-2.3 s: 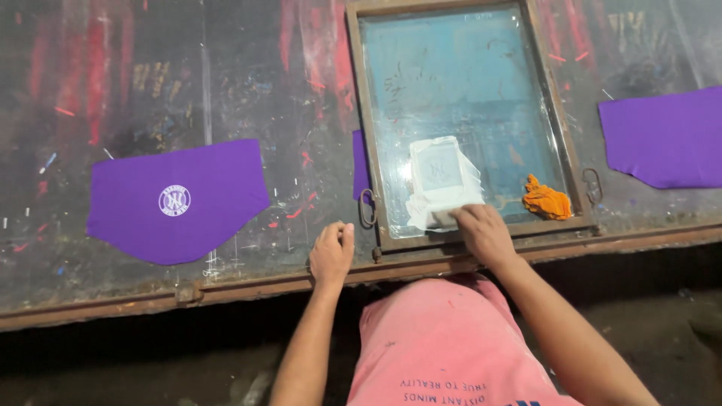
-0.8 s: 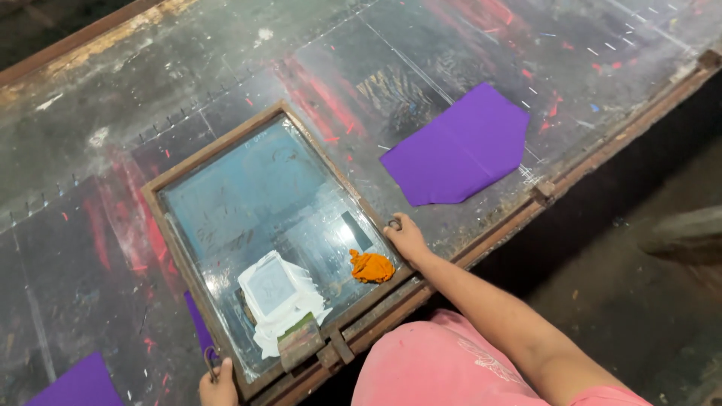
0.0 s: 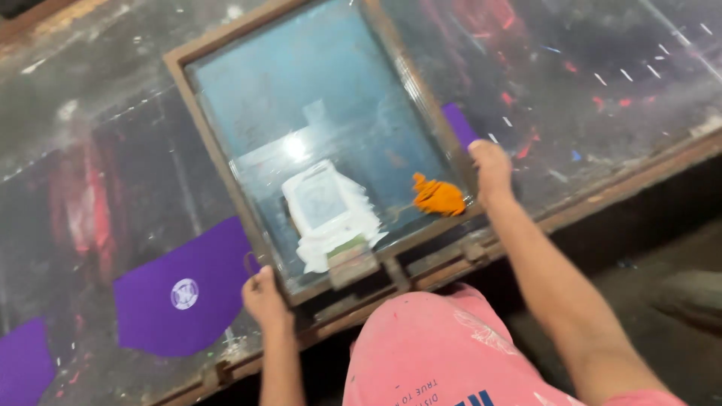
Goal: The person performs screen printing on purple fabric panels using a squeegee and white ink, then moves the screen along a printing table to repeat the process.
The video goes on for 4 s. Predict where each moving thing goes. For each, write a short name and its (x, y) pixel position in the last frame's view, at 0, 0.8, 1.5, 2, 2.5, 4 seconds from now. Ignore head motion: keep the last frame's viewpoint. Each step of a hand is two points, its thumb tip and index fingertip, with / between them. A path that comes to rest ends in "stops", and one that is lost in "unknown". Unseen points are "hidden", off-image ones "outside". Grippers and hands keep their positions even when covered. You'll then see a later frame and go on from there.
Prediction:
wooden screen printing frame with blue mesh: (322, 141) (345, 149) (357, 137) stops
small wooden squeegee: (351, 263) (365, 256) (380, 254) (367, 221) (367, 212) (373, 222)
left hand: (266, 269)/(264, 274) (283, 262)/(284, 267) (270, 290)/(258, 285) (265, 286)/(258, 281) (266, 280)/(261, 279) (272, 278)/(270, 277)
right hand: (476, 147)/(475, 145) (483, 151)/(480, 146) (367, 288)/(361, 264) (351, 239)/(342, 227) (353, 221)/(343, 212) (363, 240)/(348, 230)

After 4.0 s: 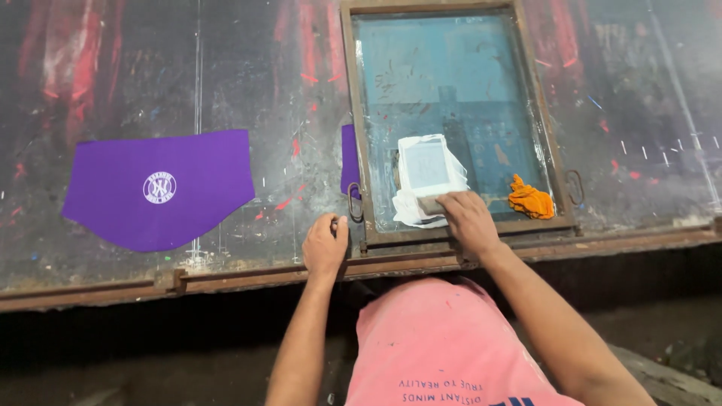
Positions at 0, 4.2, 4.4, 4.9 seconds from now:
wooden screen printing frame with blue mesh: (453, 122) (463, 128) (451, 126) (436, 122)
small wooden squeegee: (440, 204) (437, 248) (424, 236) (438, 235)
left hand: (344, 218)/(337, 217) (361, 214)/(352, 227) (333, 212)/(331, 225) (329, 218)/(329, 229)

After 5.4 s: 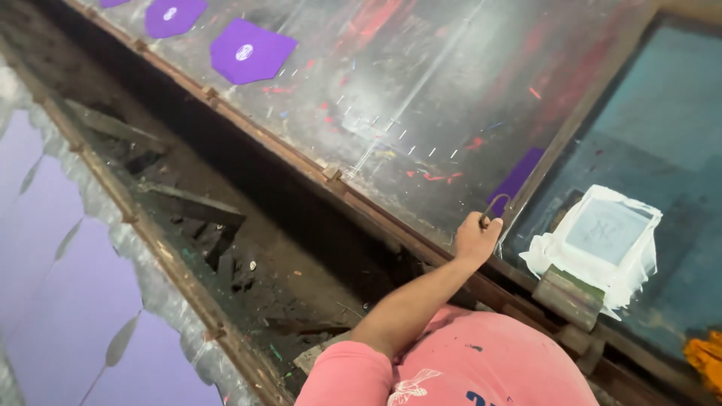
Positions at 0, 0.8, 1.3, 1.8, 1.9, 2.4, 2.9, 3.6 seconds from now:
wooden screen printing frame with blue mesh: (654, 186) (689, 183) stops
small wooden squeegee: (569, 298) (569, 298) (584, 298) (564, 249) (576, 243) (632, 211) (656, 213) (601, 219)
left hand: (499, 221)/(486, 227) (476, 215)/(460, 195) (486, 224)/(474, 208) (473, 223)/(463, 210) (473, 222)/(463, 210) (476, 218)/(469, 218) stops
right hand: outside (678, 302)/(703, 301) (590, 330)/(611, 309) (611, 290)/(623, 273) (622, 282)/(634, 268) (658, 260)/(652, 245) (656, 269)/(647, 255) (633, 281)/(624, 256)

